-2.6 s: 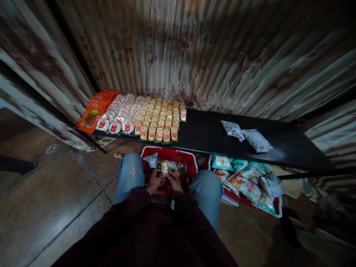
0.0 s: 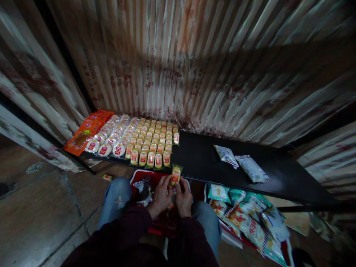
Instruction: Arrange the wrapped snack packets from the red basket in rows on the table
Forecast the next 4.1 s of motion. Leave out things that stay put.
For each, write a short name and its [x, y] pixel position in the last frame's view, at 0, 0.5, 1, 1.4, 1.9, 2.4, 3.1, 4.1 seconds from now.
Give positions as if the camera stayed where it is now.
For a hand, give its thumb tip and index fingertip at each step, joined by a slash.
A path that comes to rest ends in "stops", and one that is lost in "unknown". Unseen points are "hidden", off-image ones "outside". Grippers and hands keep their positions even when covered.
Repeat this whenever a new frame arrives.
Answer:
yellow snack packet with red label: [176, 175] [179, 166] [180, 160] [181, 153] [179, 146] [177, 145] stops
left hand: [169, 187]/[173, 176] [174, 176]/[177, 167] [177, 172]/[181, 164] [180, 165]/[181, 157] [183, 156]/[182, 150] [182, 154]/[180, 150] stops
right hand: [178, 183]/[179, 177] [181, 172]/[181, 169] [181, 166]/[182, 162] [183, 159]/[182, 156] [181, 151]/[181, 148] [180, 152]/[178, 147] [179, 149]/[178, 143] [182, 144]/[184, 141]

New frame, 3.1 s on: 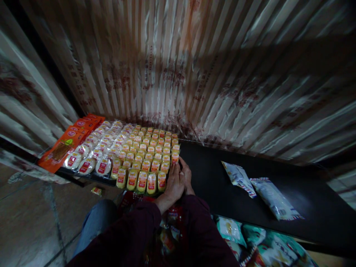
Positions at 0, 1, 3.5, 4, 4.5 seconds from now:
left hand: [182, 173]/[178, 164] [184, 175]/[179, 164] [144, 262]/[150, 260] [143, 263]/[152, 247] [140, 255]/[150, 246]
right hand: [178, 166]/[177, 157] [182, 162]/[184, 155] [162, 239]/[163, 237] unknown

